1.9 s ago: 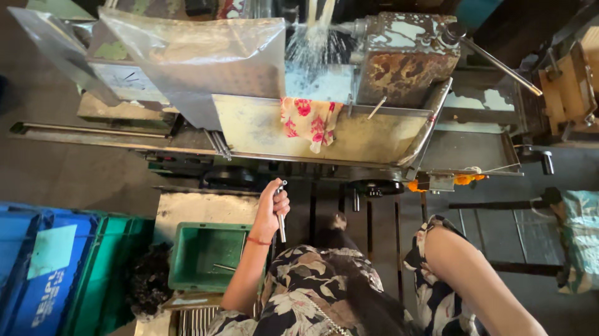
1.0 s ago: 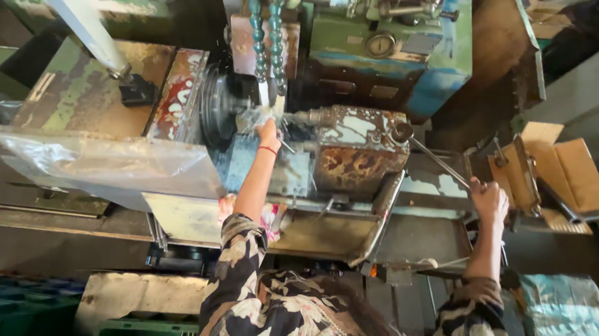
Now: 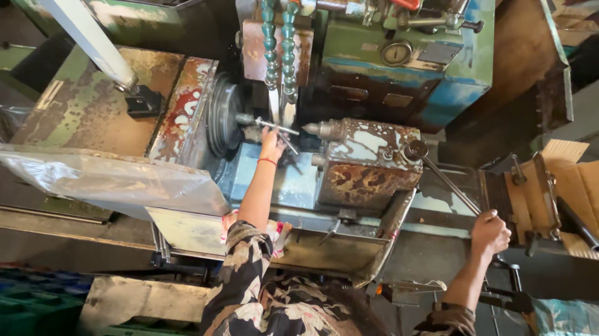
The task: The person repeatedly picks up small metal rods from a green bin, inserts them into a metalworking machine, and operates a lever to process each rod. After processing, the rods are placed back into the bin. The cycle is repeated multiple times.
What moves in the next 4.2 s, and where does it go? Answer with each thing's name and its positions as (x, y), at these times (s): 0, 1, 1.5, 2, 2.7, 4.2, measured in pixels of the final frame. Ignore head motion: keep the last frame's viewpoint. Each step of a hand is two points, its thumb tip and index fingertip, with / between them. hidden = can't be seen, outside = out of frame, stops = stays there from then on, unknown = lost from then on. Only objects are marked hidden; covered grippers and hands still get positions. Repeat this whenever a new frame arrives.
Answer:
small steel rod: (287, 143) (282, 133) (282, 126) (285, 124) (276, 125) hidden
small steel rod: (280, 128) (286, 130) (276, 130) (275, 122) (195, 271) outside
ring-shaped metal drive clamp: hidden (260, 126) (262, 122) (249, 107) (254, 123) hidden
ring-shaped metal drive clamp: (259, 121) (265, 123) (254, 127) (254, 111) (193, 261) outside
left hand: (279, 121)/(271, 115) (279, 116)/(265, 116) (275, 116)/(259, 113) (266, 97)/(257, 100) (206, 250)/(209, 255) outside
right hand: (495, 205)/(491, 217) (514, 196)/(505, 206) (495, 208)/(492, 218) (450, 279)/(446, 288) (377, 287)/(374, 284) outside

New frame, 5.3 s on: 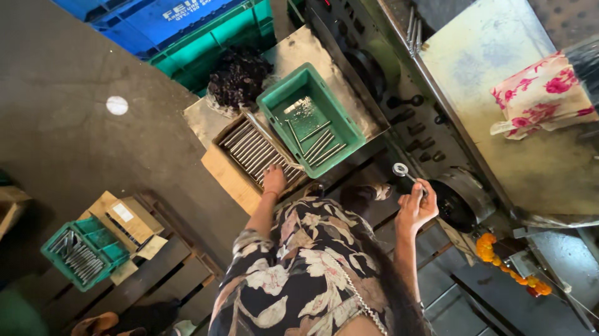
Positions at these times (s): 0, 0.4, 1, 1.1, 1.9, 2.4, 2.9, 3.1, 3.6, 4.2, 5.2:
small steel rod: hidden hidden (356, 165) (363, 166) (368, 156) (372, 176) (363, 184) (373, 192) (365, 193) (311, 168) (567, 96)
ring-shaped metal drive clamp: (401, 170) (388, 173) (375, 143) (380, 144) (389, 140) (390, 160) (407, 165) (414, 165) (404, 169) (325, 135) outside
thin metal tightening pin: hidden hidden hidden hidden hidden (409, 186) (412, 194) (421, 196) (412, 199) (441, 189) outside
left hand: (283, 169)/(280, 164) (284, 166)/(283, 162) (371, 155)/(379, 136) (376, 156)/(384, 138) (405, 151)/(400, 143) (408, 171)/(402, 165) (414, 177)/(411, 176) (421, 173)/(417, 171) (416, 179)/(410, 177) (323, 129)/(320, 136) outside
right hand: (418, 184)/(417, 180) (402, 187)/(405, 183) (393, 162)/(392, 155) (400, 165)/(399, 158) (411, 166)/(405, 168) (406, 183)/(414, 178) (403, 202)/(393, 200) (410, 203)/(401, 205) (407, 203)/(393, 216) (425, 187)/(420, 183) outside

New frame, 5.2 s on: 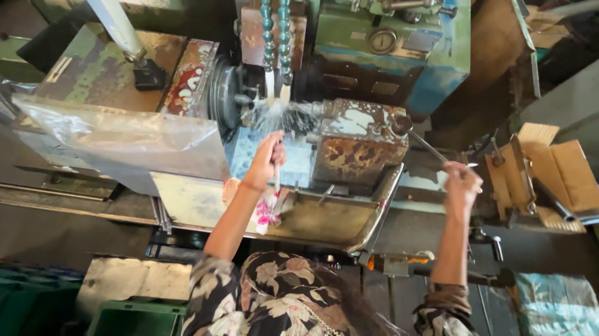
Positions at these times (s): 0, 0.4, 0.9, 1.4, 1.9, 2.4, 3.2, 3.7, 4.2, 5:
long steel tailstock lever: (433, 151) (440, 157) (436, 154) (437, 154) (436, 154) (437, 151) (437, 149) (437, 150) (437, 153) (430, 164)
small steel rod: hidden hidden hidden hidden (278, 107) (280, 113) (281, 117) (272, 112) (272, 110) (255, 176)
small steel rod: (277, 174) (290, 129) (289, 132) (286, 134) (286, 130) (286, 121) (285, 115) (278, 108) (278, 106) (275, 103)
ring-shaped metal drive clamp: hidden hidden hidden hidden (256, 104) (263, 102) (261, 108) (248, 110) (248, 109) (246, 155)
ring-shaped metal drive clamp: (279, 141) hidden hidden hidden hidden (276, 102) (266, 104) (257, 103) stops
left hand: (279, 134)/(277, 139) (279, 98)/(266, 102) (275, 100)/(270, 103) (273, 99)/(269, 100) (276, 98)/(273, 98) (285, 96)/(273, 94) (282, 101)/(269, 99) (271, 96)/(256, 97) (269, 93)/(257, 93) (259, 155)/(259, 165)
right hand: (450, 168)/(445, 166) (469, 165)/(483, 174) (472, 165)/(470, 181) (475, 166)/(473, 179) (474, 168)/(473, 183) (478, 164)/(476, 179) (480, 163)/(475, 176) (472, 166)/(470, 181) (468, 175)/(468, 182) (409, 262)/(402, 266)

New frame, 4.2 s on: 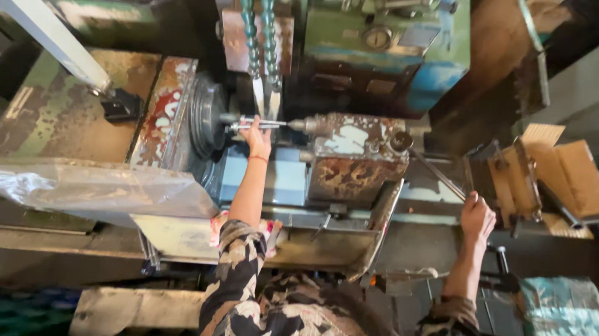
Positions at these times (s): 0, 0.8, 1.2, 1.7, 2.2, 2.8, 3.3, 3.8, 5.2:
long steel tailstock lever: (440, 175) (438, 190) stops
small steel rod: (261, 127) (245, 209) (192, 291) (178, 322) outside outside outside outside outside
ring-shaped metal drive clamp: (235, 128) (234, 188) (191, 282) (158, 327) outside outside outside outside outside
small metal snap gauge: hidden hidden hidden (237, 295) outside outside outside (322, 218) hidden
left hand: (257, 110)/(244, 109) (248, 186)/(249, 196) (201, 276)/(193, 287) (145, 321)/(140, 310) outside outside outside outside outside
right hand: (472, 189)/(472, 195) (412, 280)/(404, 283) (324, 206)/(341, 207) (241, 292)/(237, 287) outside outside outside (312, 215)/(325, 215) outside

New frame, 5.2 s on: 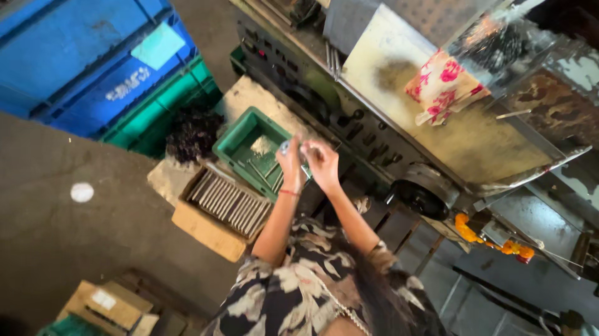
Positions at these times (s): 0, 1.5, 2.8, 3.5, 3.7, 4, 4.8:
small steel rod: hidden hidden (334, 173) (356, 182) (343, 189) (358, 189) (436, 115)
ring-shaped metal drive clamp: (286, 147) (355, 184) (352, 153) (369, 169) (377, 164) (386, 157) (471, 88)
thin metal tightening pin: hidden (393, 200) hidden (393, 193) (389, 188) (403, 183) hidden
left hand: (297, 135)/(298, 145) (262, 206)/(259, 202) (368, 160)/(362, 155) (385, 175)/(379, 171) (386, 171)/(384, 170) (398, 163)/(393, 162) (487, 82)/(475, 85)
right hand: (307, 147)/(309, 143) (370, 196)/(371, 190) (376, 172)/(372, 173) (386, 190)/(387, 183) (383, 196)/(375, 199) (397, 189)/(391, 196) (558, 146)/(560, 148)

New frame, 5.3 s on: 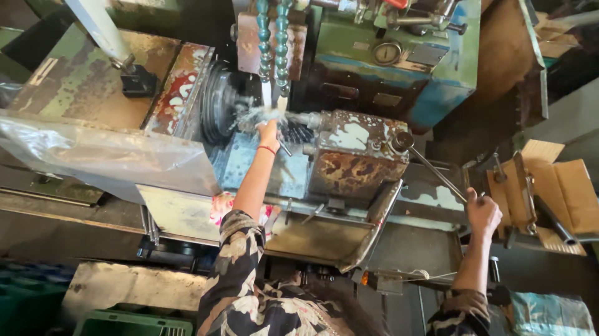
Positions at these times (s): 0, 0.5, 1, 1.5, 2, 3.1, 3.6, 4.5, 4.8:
small steel rod: hidden (274, 115) (282, 123) (271, 121) (269, 118) (224, 216) (182, 297) outside (164, 333)
small steel rod: (283, 147) (282, 135) (289, 125) (276, 117) (275, 114) (274, 113) (274, 113) hidden hidden
ring-shaped metal drive clamp: (273, 163) (274, 132) (274, 106) (256, 112) (253, 109) (250, 109) (250, 109) hidden hidden
ring-shaped metal drive clamp: hidden (251, 109) (264, 105) (249, 116) (246, 115) (215, 200) (182, 289) outside outside
small metal snap gauge: hidden hidden hidden hidden hidden hidden (314, 192) (184, 325) outside
left hand: (279, 109)/(274, 113) (276, 110)/(269, 106) (286, 103)/(277, 99) (274, 108)/(256, 105) (271, 106)/(254, 103) (229, 199)/(231, 205) (194, 286)/(185, 293) outside/(138, 327) (119, 334)/outside
right hand: (469, 186)/(474, 200) (475, 194)/(470, 211) (487, 187)/(480, 196) (488, 187)/(481, 195) (474, 198)/(471, 210) (400, 279)/(398, 283) (307, 190)/(324, 195) (175, 328)/(185, 323) outside/(186, 334)

